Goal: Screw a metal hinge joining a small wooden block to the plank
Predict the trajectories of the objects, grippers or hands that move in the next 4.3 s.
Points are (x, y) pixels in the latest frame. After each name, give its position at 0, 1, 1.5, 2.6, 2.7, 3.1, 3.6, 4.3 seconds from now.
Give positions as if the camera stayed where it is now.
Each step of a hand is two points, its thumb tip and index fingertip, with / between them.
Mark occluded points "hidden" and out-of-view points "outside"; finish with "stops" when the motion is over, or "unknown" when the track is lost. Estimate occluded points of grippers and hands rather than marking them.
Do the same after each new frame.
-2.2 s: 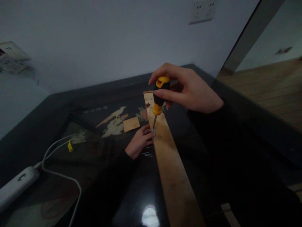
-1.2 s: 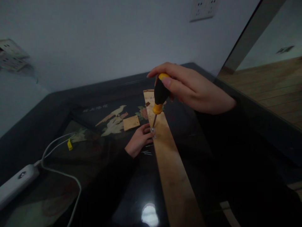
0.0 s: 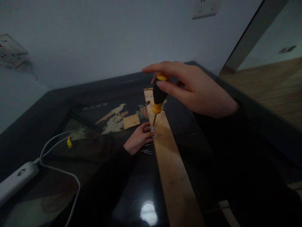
right hand: (155, 83)/(144, 78) (151, 84)/(147, 79) (151, 85)/(147, 80) (152, 87)/(149, 78) (156, 86)/(145, 75) (150, 89)/(146, 82) (150, 86)/(147, 82) (158, 84)/(146, 78)

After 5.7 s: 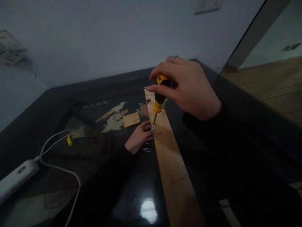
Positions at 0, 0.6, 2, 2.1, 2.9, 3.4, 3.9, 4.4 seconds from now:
right hand: (148, 87)/(151, 79) (151, 83)/(156, 82) (155, 87)/(149, 83) (153, 87)/(151, 83) (147, 83)/(142, 79) (145, 91)/(146, 87) (149, 91)/(142, 86) (146, 95)/(149, 87)

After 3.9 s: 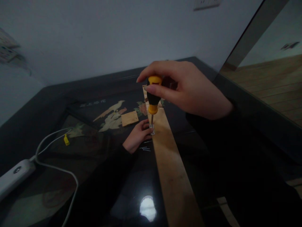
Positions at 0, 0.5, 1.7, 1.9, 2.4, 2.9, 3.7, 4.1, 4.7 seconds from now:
yellow and black screwdriver: (153, 108) (154, 108) (155, 107) (155, 107) (156, 107) (156, 107) (160, 101) (161, 97) (197, 110)
left hand: (154, 129)/(153, 121) (155, 129)/(154, 121) (154, 128)/(154, 122) (153, 127)/(153, 122) (152, 127)/(152, 123) (152, 127)/(152, 123) (152, 128)/(152, 124) (147, 127)/(146, 121) (147, 155)/(151, 151)
right hand: (147, 88)/(140, 84) (144, 93)/(147, 84) (149, 94)/(148, 82) (150, 95)/(147, 83) (150, 95)/(147, 84) (150, 96)/(147, 85) (154, 83)/(154, 67) (156, 77)/(163, 62) (218, 95)/(220, 97)

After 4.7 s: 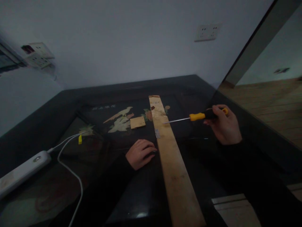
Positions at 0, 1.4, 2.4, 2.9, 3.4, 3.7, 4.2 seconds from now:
yellow and black screwdriver: (197, 117) (192, 122) (193, 123) (192, 123) (193, 127) stops
left hand: (153, 153)/(157, 150) (155, 133)/(155, 131) (159, 135)/(160, 135) stops
right hand: (213, 106)/(215, 108) (207, 117)/(206, 118) (206, 117)/(207, 118) (206, 117)/(206, 118) (213, 122)/(212, 118) (211, 123)/(212, 119) (208, 124)/(210, 119)

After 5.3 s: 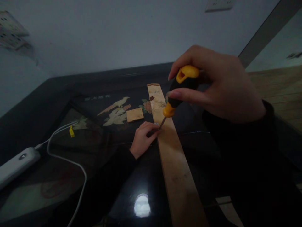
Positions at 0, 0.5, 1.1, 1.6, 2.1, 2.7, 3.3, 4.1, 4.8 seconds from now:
left hand: (160, 131)/(160, 129) (160, 131)/(161, 129) (160, 131)/(161, 129) (160, 131)/(161, 130) (157, 132)/(153, 118) (153, 139)/(157, 120) (155, 139)/(156, 120) (157, 138)/(156, 120) (158, 137)/(156, 120)
right hand: (168, 93)/(171, 78) (165, 93)/(164, 82) (162, 90)/(165, 81) (169, 92)/(168, 89) (164, 94)/(169, 86) (166, 91)/(169, 84) (183, 105)/(174, 87) (179, 104)/(168, 88) (177, 107)/(166, 90)

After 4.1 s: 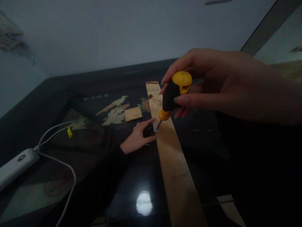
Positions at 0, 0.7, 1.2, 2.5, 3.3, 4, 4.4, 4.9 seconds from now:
right hand: (175, 102)/(162, 84) (172, 105)/(160, 87) (160, 103)/(160, 79) (157, 105)/(165, 83) (164, 105)/(160, 87) (159, 99)/(161, 87) (163, 101)/(162, 85) (167, 97)/(161, 84)

